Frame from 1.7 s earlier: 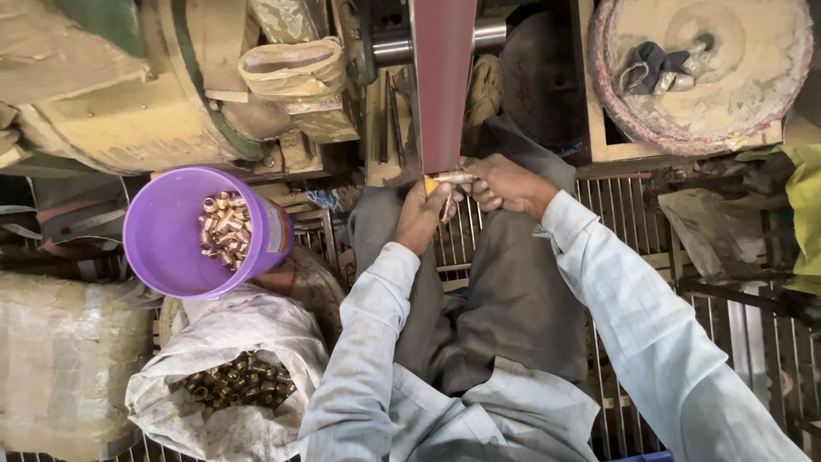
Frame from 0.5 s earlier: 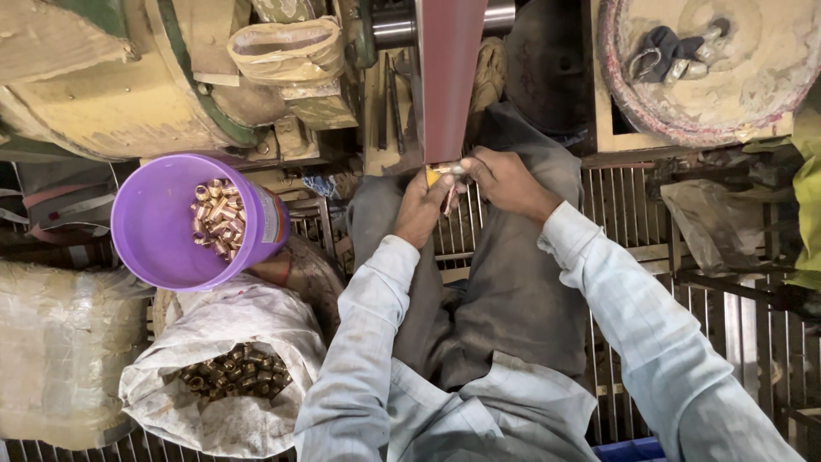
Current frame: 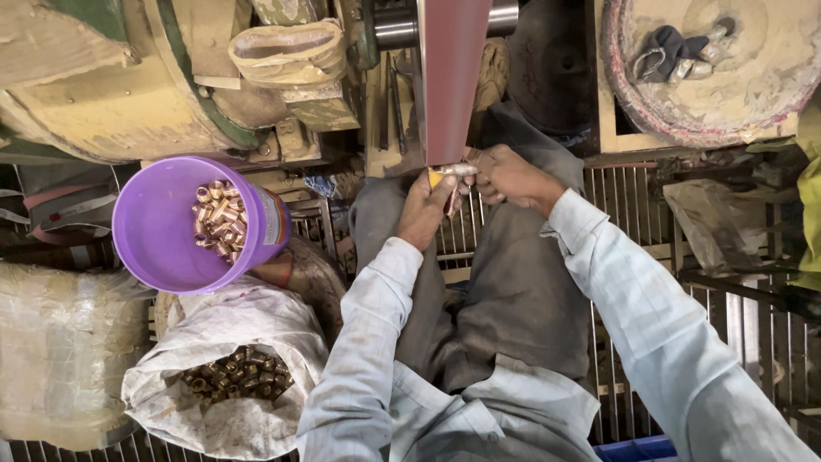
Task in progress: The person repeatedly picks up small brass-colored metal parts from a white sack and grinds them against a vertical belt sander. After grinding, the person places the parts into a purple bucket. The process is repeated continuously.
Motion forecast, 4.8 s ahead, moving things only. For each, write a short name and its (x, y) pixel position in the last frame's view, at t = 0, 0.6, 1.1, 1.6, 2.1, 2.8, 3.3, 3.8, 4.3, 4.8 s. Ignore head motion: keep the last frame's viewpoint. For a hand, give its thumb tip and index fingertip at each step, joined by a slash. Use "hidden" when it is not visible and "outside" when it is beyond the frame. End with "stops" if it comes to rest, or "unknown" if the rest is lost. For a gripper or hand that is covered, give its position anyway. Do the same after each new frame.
gray cylindrical holder tool: (467, 169) (488, 202) (474, 171) (467, 169) (470, 171) (475, 280) (456, 303) (430, 328) (393, 329) (419, 336)
yellow and red handled pliers: (437, 180) (447, 210) (441, 180) (438, 179) (439, 180) (430, 271) (396, 298) (382, 323) hidden hidden
small brass fitting: (448, 169) (459, 203) (449, 171) (446, 170) (447, 171) (446, 272) (433, 296) (405, 318) (358, 319) hidden
left hand: (451, 176)/(463, 171) (465, 218)/(466, 196) (456, 180)/(465, 173) (453, 177)/(463, 172) (454, 177)/(465, 174) (450, 287)/(455, 251) (408, 312)/(427, 272) (408, 330)/(412, 304) (343, 309)/(364, 308) (122, 283)/(136, 270)
right hand: (466, 153)/(469, 178) (491, 212)/(490, 197) (482, 178)/(473, 161) (474, 168)/(472, 166) (473, 154)/(472, 178) (478, 288)/(483, 274) (470, 294)/(468, 323) (435, 322)/(434, 345) (399, 348)/(415, 336) (424, 347)/(429, 333)

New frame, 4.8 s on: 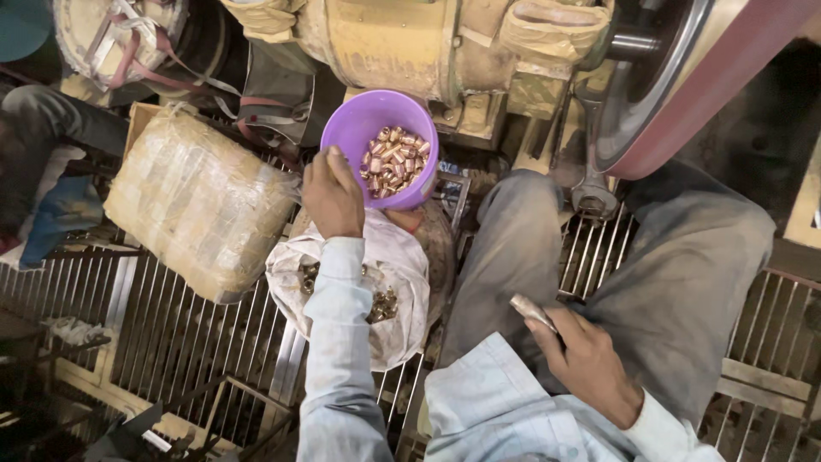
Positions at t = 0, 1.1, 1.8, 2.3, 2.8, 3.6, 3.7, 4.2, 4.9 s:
gray cylindrical holder tool: (532, 312) (552, 368) (549, 356) (555, 349) (563, 346) (639, 363) (629, 356) (598, 336) (606, 324)
yellow and red handled pliers: hidden hidden hidden hidden (372, 304) (555, 331) (556, 331) (538, 313) (519, 293)
small brass fitting: hidden hidden hidden hidden (381, 285) (590, 328) (591, 325) (585, 319) (579, 313)
left hand: (332, 150)/(335, 149) (354, 275)/(352, 275) (358, 260)/(351, 259) (360, 258)/(347, 264) (390, 296)/(376, 281) (586, 333)/(586, 311) (584, 332)/(587, 309) (569, 341)/(591, 317) (527, 288)/(535, 276)
right hand: (534, 323)/(543, 314) (547, 372)/(535, 356) (557, 369)/(538, 346) (564, 361)/(544, 339) (570, 356)/(555, 337) (638, 375)/(651, 347) (632, 371)/(646, 341) (608, 362)/(606, 325) (602, 336)/(615, 312)

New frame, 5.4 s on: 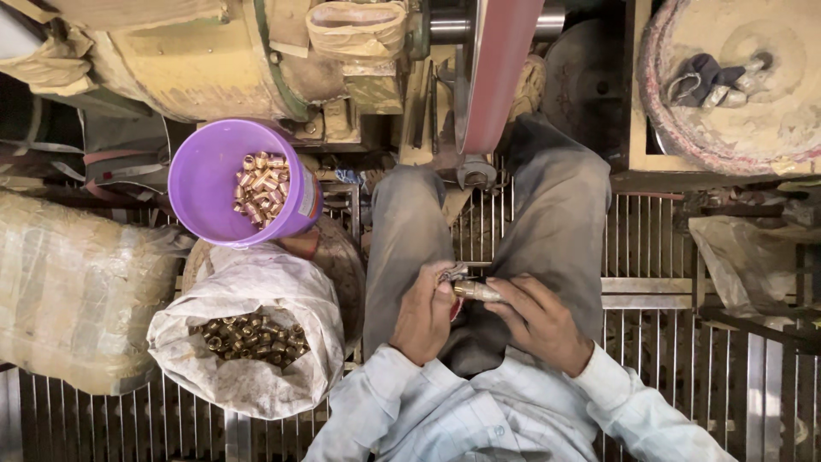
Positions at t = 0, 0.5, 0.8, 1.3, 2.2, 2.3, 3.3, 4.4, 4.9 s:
gray cylindrical holder tool: (488, 293) (482, 294) (480, 276) (481, 251) (482, 242) (482, 240) (482, 235) (490, 242) (489, 242)
yellow and red handled pliers: (449, 285) (460, 289) (463, 287) hidden hidden hidden hidden (458, 248) (461, 249)
small brass fitting: (464, 287) (465, 288) hidden hidden hidden hidden hidden (469, 240) (470, 238)
left hand: (440, 281)/(448, 265) (451, 279)/(463, 264) (459, 259)/(463, 265) (467, 235)/(465, 235) (463, 224)/(463, 225) (465, 224)/(464, 224) (462, 220)/(462, 219) (460, 238)/(465, 228) (469, 243)/(468, 233)
right hand: (490, 306)/(494, 280) (485, 309)/(489, 285) (485, 292)/(490, 268) (484, 248)/(486, 258) (485, 247)/(487, 238) (486, 241)/(487, 250) (485, 239)/(487, 239) (490, 252)/(494, 231) (487, 248)/(488, 242)

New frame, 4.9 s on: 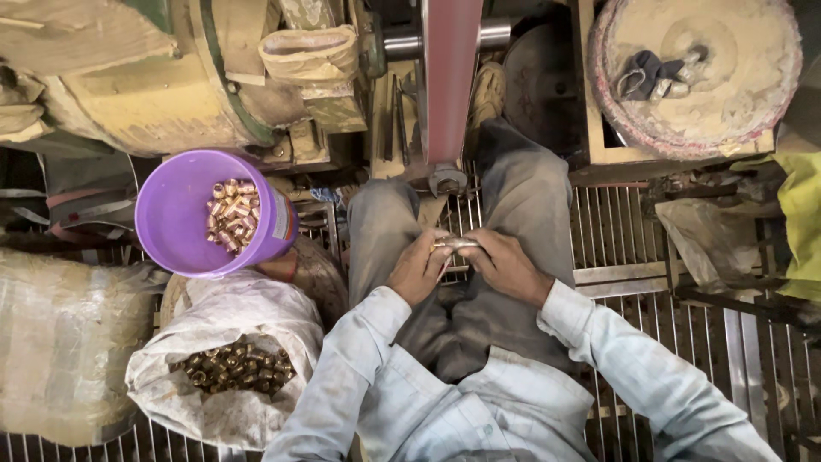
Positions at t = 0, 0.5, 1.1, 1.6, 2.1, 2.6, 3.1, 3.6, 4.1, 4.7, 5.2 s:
gray cylindrical holder tool: (466, 244) (465, 239) (470, 236) (468, 181) (466, 170) (465, 169) (465, 169) (461, 171) (464, 173) (461, 177) (458, 171)
yellow and red handled pliers: (440, 254) (432, 245) (439, 244) (437, 190) (436, 182) (436, 181) (435, 180) (436, 180) (437, 182) (434, 188) (433, 182)
small brass fitting: (446, 243) (442, 237) (448, 235) (448, 181) (445, 173) stops
left hand: (446, 247)/(445, 237) (438, 245)/(430, 223) (448, 250)/(449, 236) (450, 192)/(457, 183) (447, 180)/(455, 178) stops
right hand: (463, 250)/(464, 244) (466, 241)/(461, 240) (472, 244)/(470, 223) (468, 185)/(464, 175) (464, 173)/(463, 170) (465, 173)/(464, 165) (462, 169)/(462, 168) (464, 160)/(469, 180) (466, 157)/(468, 183) (467, 186)/(462, 169) (465, 174)/(459, 166)

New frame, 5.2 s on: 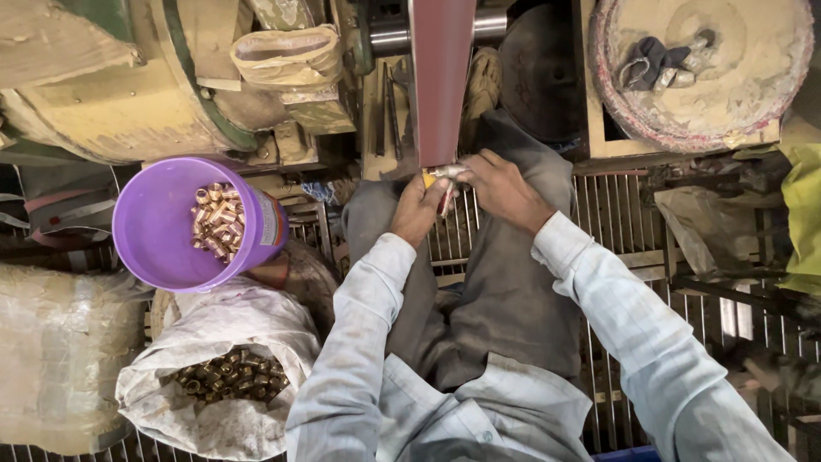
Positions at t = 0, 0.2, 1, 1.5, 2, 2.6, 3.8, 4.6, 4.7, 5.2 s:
gray cylindrical holder tool: (457, 171) (457, 171) (456, 172) (457, 173) (461, 171) (460, 172) (455, 169) (466, 180) (465, 198) (475, 240)
yellow and red handled pliers: (431, 181) (433, 182) (432, 181) (430, 182) (434, 182) (434, 182) (432, 180) (434, 189) (434, 205) (437, 241)
small brass fitting: (437, 172) (438, 173) (438, 172) (439, 173) (439, 172) (441, 172) (436, 171) (443, 180) (445, 197) (451, 239)
left hand: (445, 180)/(452, 177) (445, 180)/(452, 178) (445, 178)/(452, 174) (444, 177)/(454, 177) (448, 183)/(454, 178) (448, 179)/(455, 173) (447, 179)/(452, 175) (450, 188)/(456, 180) (450, 210)/(453, 190) (458, 255)/(458, 222)
right hand: (464, 174)/(458, 165) (462, 170)/(459, 167) (460, 159)/(465, 181) (461, 162)/(457, 178) (467, 169)/(462, 162) (461, 160)/(466, 182) (463, 163)/(470, 166) (465, 162)/(480, 193) (481, 185)/(481, 212) (486, 255)/(488, 229)

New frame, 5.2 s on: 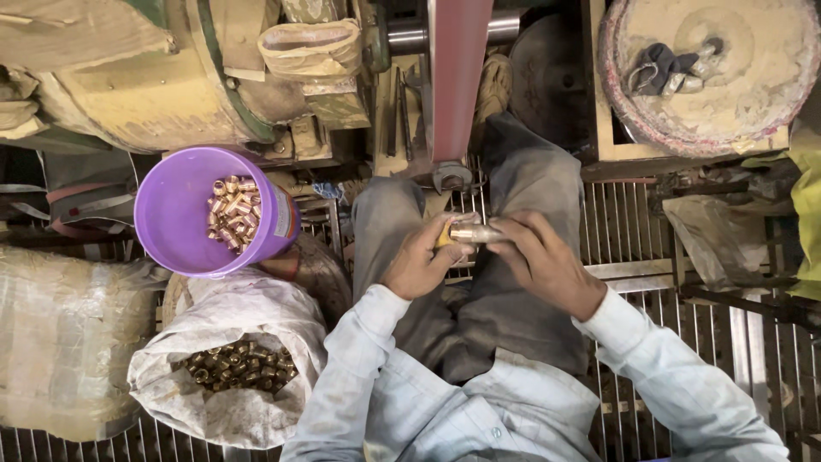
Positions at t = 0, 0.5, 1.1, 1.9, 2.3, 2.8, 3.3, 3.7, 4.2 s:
gray cylindrical holder tool: (485, 234) (470, 168) (471, 202) (384, 302) (371, 299) (401, 277) (399, 276) (418, 270) (420, 305)
yellow and red handled pliers: (446, 235) (443, 180) (439, 207) hidden hidden hidden hidden hidden (265, 346)
small brass fitting: (460, 232) (451, 171) (449, 198) (364, 301) (353, 297) hidden hidden hidden hidden
left hand: (467, 249)/(467, 217) (459, 179)/(465, 173) (452, 208)/(457, 193) (352, 290)/(372, 288) (332, 277)/(355, 287) (199, 185)/(194, 199) (219, 169)/(210, 188) (167, 201)/(155, 211) (267, 336)/(263, 337)
right hand: (495, 249)/(497, 224) (481, 172)/(475, 160) (482, 186)/(489, 219) (387, 318)/(404, 309) (376, 314)/(393, 307) (403, 290)/(423, 285) (384, 276)/(401, 269) (417, 275)/(431, 279) (427, 309)/(429, 321)

